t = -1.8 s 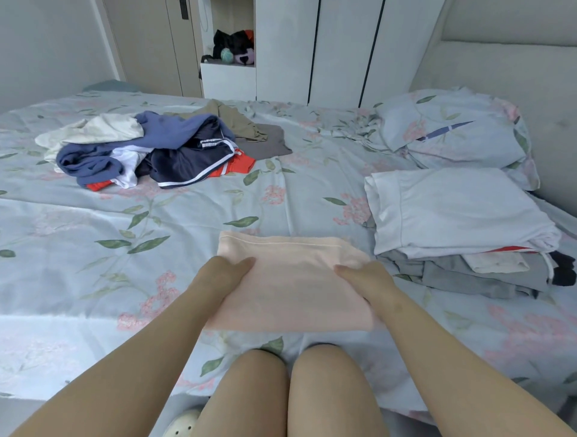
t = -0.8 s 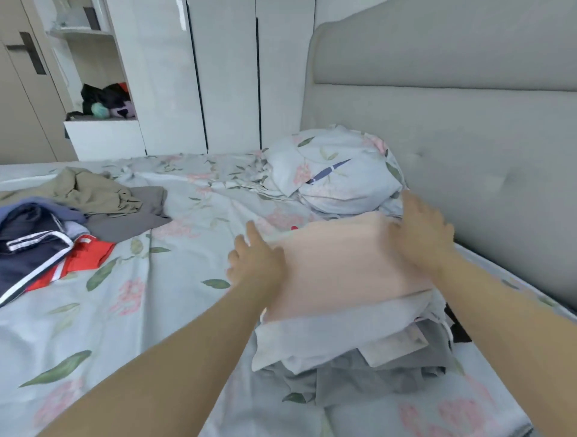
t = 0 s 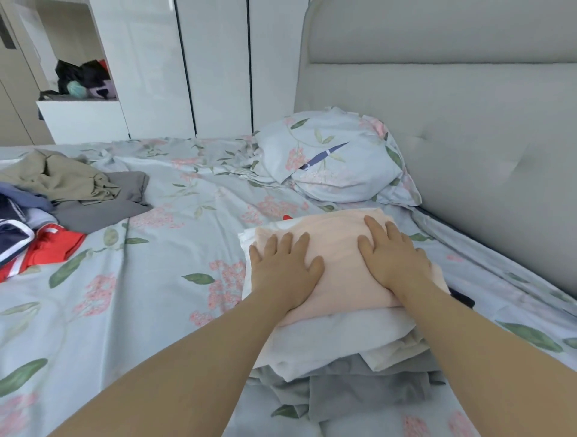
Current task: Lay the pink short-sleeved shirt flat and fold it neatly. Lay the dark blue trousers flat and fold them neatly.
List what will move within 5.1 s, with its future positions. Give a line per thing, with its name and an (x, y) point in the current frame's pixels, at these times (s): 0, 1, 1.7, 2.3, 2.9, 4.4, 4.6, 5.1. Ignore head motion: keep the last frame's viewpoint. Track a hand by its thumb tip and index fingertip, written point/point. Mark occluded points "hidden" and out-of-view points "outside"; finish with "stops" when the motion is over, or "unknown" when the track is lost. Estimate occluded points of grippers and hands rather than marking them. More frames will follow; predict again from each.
dark blue trousers with white stripes: (13, 232) (13, 232) outside outside outside (104, 351) (138, 252) (150, 377)
left hand: (317, 254)/(305, 230) outside outside unknown
right hand: (362, 235)/(368, 216) outside/(23, 337) outside/(34, 322) outside unknown

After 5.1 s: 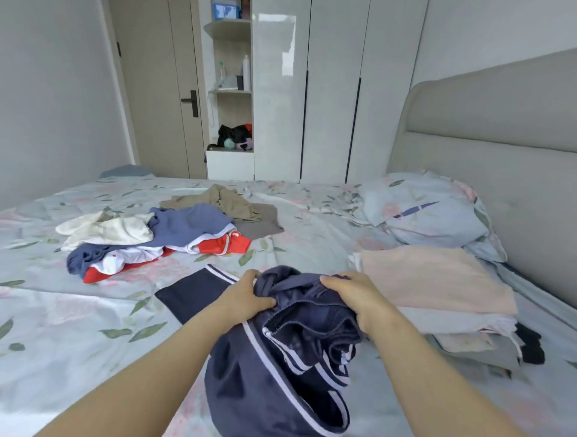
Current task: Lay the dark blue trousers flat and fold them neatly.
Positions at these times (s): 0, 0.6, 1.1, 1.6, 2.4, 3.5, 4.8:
dark blue trousers with white stripes: (279, 338) (270, 356) (270, 350) (277, 291) (268, 233) (298, 240) (286, 194)
left hand: (281, 300)/(269, 276) (277, 315)/(273, 313) (241, 314)/(238, 304) (228, 205)/(241, 210) (210, 107)/(241, 124) (244, 135)/(255, 143) (217, 79)/(249, 95)
right hand: (318, 279)/(323, 281) (300, 288)/(312, 279) (329, 342)/(320, 300) (342, 227)/(347, 227) (336, 130)/(321, 133) (329, 106)/(322, 117) (344, 51)/(322, 58)

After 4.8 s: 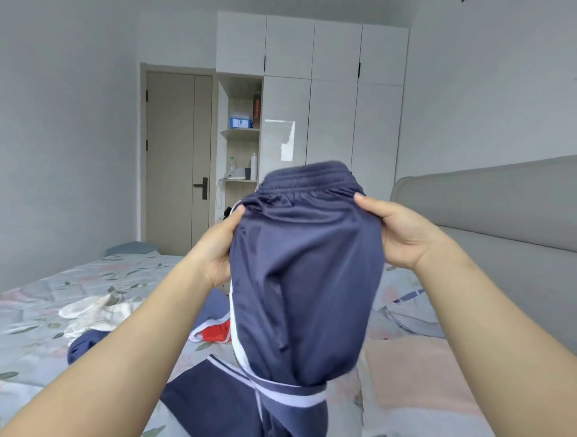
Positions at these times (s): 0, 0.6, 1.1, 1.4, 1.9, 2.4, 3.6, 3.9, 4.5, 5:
dark blue trousers with white stripes: (302, 297) (283, 359) (282, 319) (295, 293) (294, 313) (353, 224) (340, 239) (334, 264) (318, 325) (322, 320)
left hand: (250, 206)/(271, 215) (244, 279)/(261, 289) (257, 259)/(267, 264) (275, 229)/(289, 238) (297, 264)/(296, 248) (324, 156)/(329, 132) (270, 113)/(286, 134) (271, 157)/(275, 164) (264, 252)/(270, 256) (255, 230)/(267, 228)
right hand: (344, 200)/(330, 204) (315, 286)/(306, 292) (313, 262)/(311, 235) (328, 206)/(337, 186) (315, 272)/(309, 252) (390, 122)/(412, 79) (405, 107)/(392, 118) (383, 162)/(381, 167) (351, 253)/(346, 254) (357, 235)/(356, 231)

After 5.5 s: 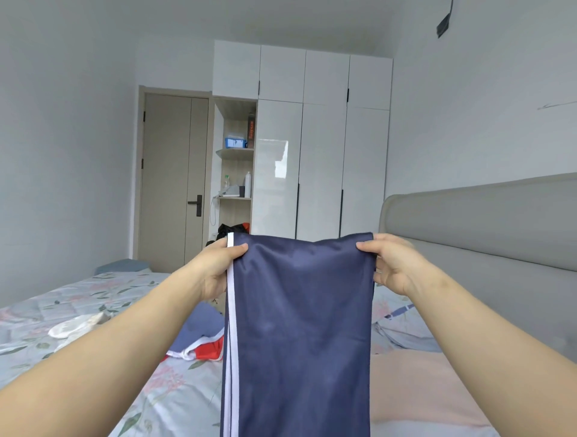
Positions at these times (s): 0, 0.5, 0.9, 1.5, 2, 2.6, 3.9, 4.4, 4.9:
dark blue trousers with white stripes: (299, 329) (299, 344) (295, 341) (285, 388) (290, 364) (288, 337) (297, 325) (278, 337) (274, 371)
left hand: (247, 247)/(254, 242) (245, 260)/(250, 263) (247, 275)/(255, 253) (248, 320)/(249, 311) (245, 287)/(253, 261) (236, 243)/(249, 214) (241, 233)/(240, 225) (236, 271)/(241, 266) (239, 314)/(238, 308)
right hand: (354, 248)/(357, 240) (345, 265)/(344, 240) (352, 259)/(346, 227) (336, 313)/(338, 272) (330, 293)/(335, 255) (352, 238)/(347, 216) (338, 229)/(335, 221) (310, 268)/(307, 264) (308, 307)/(307, 304)

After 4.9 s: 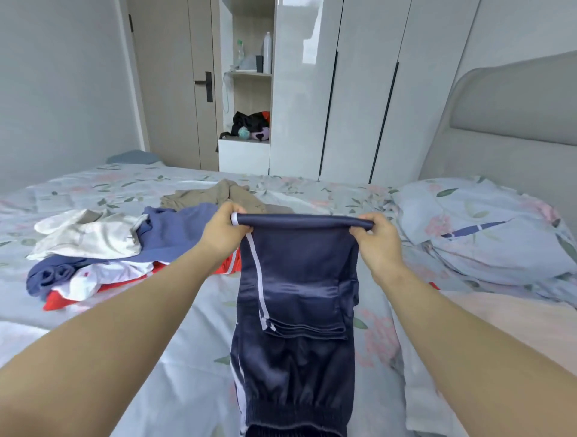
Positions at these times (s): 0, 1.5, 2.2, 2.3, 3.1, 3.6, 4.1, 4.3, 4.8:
dark blue trousers with white stripes: (296, 311) (297, 352) (273, 374) (278, 374) (386, 278) (467, 313) (491, 323) (491, 311) (491, 311)
left hand: (247, 228)/(244, 221) (269, 396)/(244, 360) (157, 394)/(184, 402) (162, 409)/(198, 406) (352, 274)/(356, 273) (446, 329)/(426, 305) (459, 320)/(424, 287) (485, 320)/(476, 284) (461, 349)/(447, 317)
right hand: (354, 225)/(354, 221) (314, 404)/(350, 376) (334, 393)/(328, 394) (334, 377)/(323, 378) (478, 286)/(495, 264) outside outside outside (529, 365)/(528, 340)

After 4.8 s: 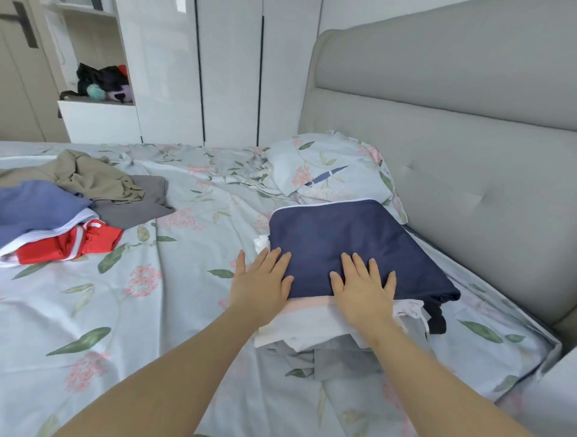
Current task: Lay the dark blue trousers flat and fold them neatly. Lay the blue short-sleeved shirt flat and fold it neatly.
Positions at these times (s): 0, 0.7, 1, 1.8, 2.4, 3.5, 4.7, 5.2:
blue short-sleeved shirt: (36, 207) (36, 207) (36, 207) (76, 272) (170, 359) (169, 410) (190, 357) (168, 366)
left hand: (291, 270)/(287, 248) (32, 312)/(29, 295) (2, 257)/outside outside (13, 340)/(15, 348) (57, 421)/(45, 428) outside outside
right hand: (337, 268)/(342, 251) (88, 303)/(105, 277) (94, 298)/(113, 296) (66, 299)/(100, 248) (191, 311)/(181, 304) (183, 375)/(199, 369) (188, 380)/(186, 391) outside

